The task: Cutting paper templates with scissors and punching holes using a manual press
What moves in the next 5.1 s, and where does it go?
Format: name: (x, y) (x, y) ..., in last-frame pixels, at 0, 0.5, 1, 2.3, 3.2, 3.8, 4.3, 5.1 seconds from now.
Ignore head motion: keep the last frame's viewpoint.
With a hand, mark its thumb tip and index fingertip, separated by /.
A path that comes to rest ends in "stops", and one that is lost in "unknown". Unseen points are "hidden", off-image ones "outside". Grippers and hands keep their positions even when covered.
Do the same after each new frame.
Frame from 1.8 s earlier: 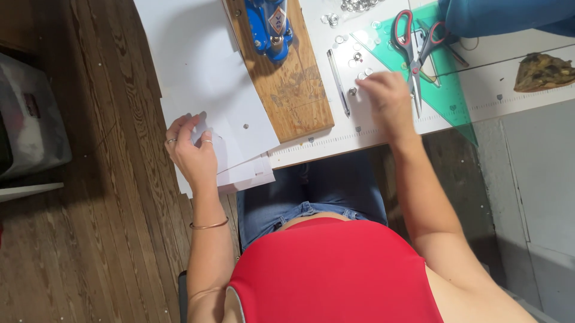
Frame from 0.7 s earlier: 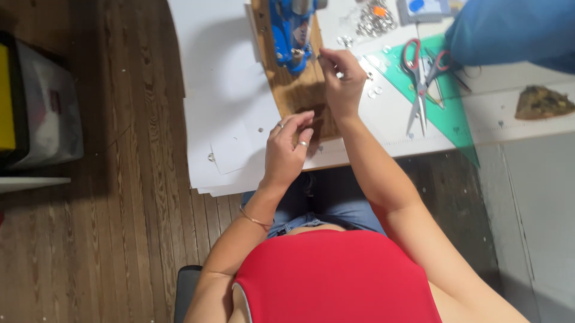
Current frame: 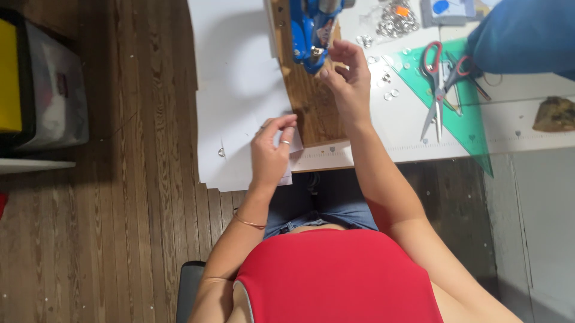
white paper sheet with punched holes: (253, 118) (253, 118) (253, 118) (227, 96) (250, 83) (292, 51) (292, 48) (295, 38)
left hand: (288, 130)/(294, 119) (308, 126)/(314, 116) (276, 124)/(279, 114) (224, 122)/(222, 109) (257, 101)/(243, 83) (292, 58)/(277, 40) (274, 60)/(268, 39) (316, 57)/(314, 47)
right hand: (322, 72)/(334, 49) (403, 91)/(393, 76) (395, 113)/(389, 100) (319, 153)/(323, 150) (306, 95)/(309, 91) (334, 67)/(337, 67) (328, 48)/(333, 50) (329, 51)/(331, 51)

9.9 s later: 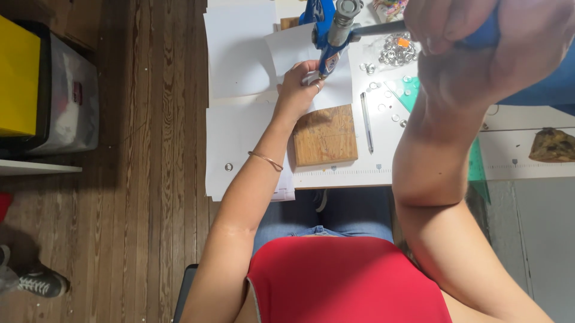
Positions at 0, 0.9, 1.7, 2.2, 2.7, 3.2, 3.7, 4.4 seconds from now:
white paper sheet with punched holes: (310, 68) (313, 64) (311, 64) (311, 65) (310, 68) (307, 93) (315, 113) (324, 105)
press lever with blue grip: hidden (405, 49) (400, 8) hidden hidden hidden hidden hidden
silver metal eyelet: hidden hidden hidden (322, 76) (323, 74) (325, 91) (336, 120) (348, 117)
left hand: (320, 81)/(326, 69) (322, 83)/(330, 65) (322, 83)/(328, 71) (321, 84)/(326, 71) (279, 86)/(255, 67) (281, 101)/(269, 72) (289, 127)/(299, 91) (302, 120)/(300, 97)

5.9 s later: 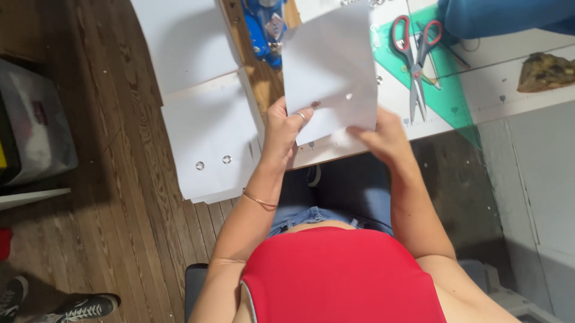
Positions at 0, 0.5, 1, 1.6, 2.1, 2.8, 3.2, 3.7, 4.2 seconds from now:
white paper sheet with punched holes: (331, 74) (350, 85) (268, 132) (218, 157) (218, 152) (227, 123) (233, 125) (229, 131) (223, 136)
silver metal eyelet: (315, 105) (336, 108) (253, 149) (207, 170) (208, 164) (217, 127) (222, 125) (230, 132) (222, 138)
silver metal eyelet: (379, 80) hidden hidden (275, 49) stops
thin silver washer ring: hidden hidden (354, 124) (354, 124) (354, 124) (354, 125) (366, 91) stops
left hand: (314, 110)/(308, 99) (337, 112)/(331, 98) (259, 148)/(248, 138) (203, 173)/(198, 163) (202, 166)/(197, 156) (215, 125)/(206, 122) (221, 129)/(214, 125) (215, 146)/(209, 138) (191, 158)/(189, 126)
right hand: (349, 127)/(353, 110) (379, 130)/(384, 124) (376, 124)/(375, 128) (278, 46)/(281, 43) (318, 66)/(330, 38) (369, 134)/(360, 125) (374, 92)/(367, 88) (277, 123)/(273, 82) (259, 131)/(252, 82)

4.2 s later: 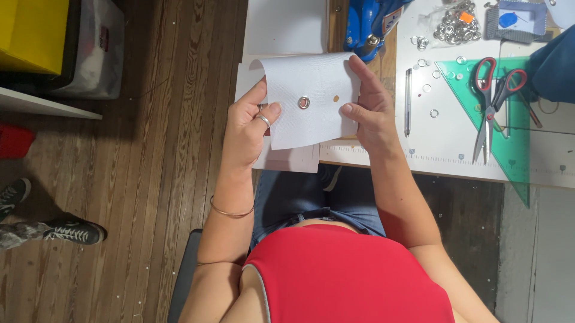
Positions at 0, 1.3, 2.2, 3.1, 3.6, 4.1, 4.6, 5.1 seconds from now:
white paper sheet with punched holes: (310, 99) (343, 114) (355, 65) (361, 70) (365, 75) stops
silver metal eyelet: (304, 102) (326, 90) (339, 42) hidden hidden hidden hidden hidden
thin silver washer ring: (434, 113) (434, 113) (434, 113) (434, 113) (434, 113) (432, 133) (426, 151) (420, 169)
left hand: (278, 106)/(287, 77) (317, 117)/(314, 75) (339, 48)/(340, 45) (376, 53)/(372, 41) (371, 50)/(374, 37) (374, 47)/(378, 40) (372, 48)/(372, 46) (373, 46)/(372, 47)
right hand: (343, 107)/(353, 61) (378, 83)/(374, 94) (388, 30)/(381, 42) (398, 12)/(401, 33) (464, 129)/(461, 115) (430, 152)/(435, 137) (439, 118)/(436, 104) (424, 167)/(424, 169)

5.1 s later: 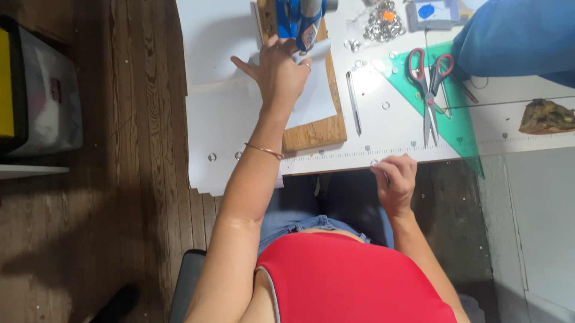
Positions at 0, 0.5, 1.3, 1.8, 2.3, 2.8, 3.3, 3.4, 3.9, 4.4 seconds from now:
white paper sheet with punched holes: (301, 87) (298, 89) (296, 88) (296, 91) (289, 82) (284, 76) (295, 78) (297, 78) (292, 80) (283, 80)
thin silver washer ring: (375, 163) (312, 48) hidden hidden hidden hidden hidden hidden hidden hidden
left hand: (301, 60)/(299, 62) (299, 63)/(299, 58) (293, 59)/(294, 52) (296, 60)/(299, 50) (265, 63)/(248, 40) (262, 77)/(262, 62) (297, 58)/(297, 50) (297, 59)/(298, 50) (273, 62)/(260, 40) (259, 60)/(250, 50)
right hand: (375, 162)/(375, 164) (314, 53)/(320, 51) (303, 54)/(302, 52) (304, 54)/(307, 47) (302, 48)/(307, 47) (305, 51)/(318, 25) (307, 56)/(311, 41) (308, 55)/(310, 46) (304, 60)/(301, 43) (303, 60)/(295, 48)

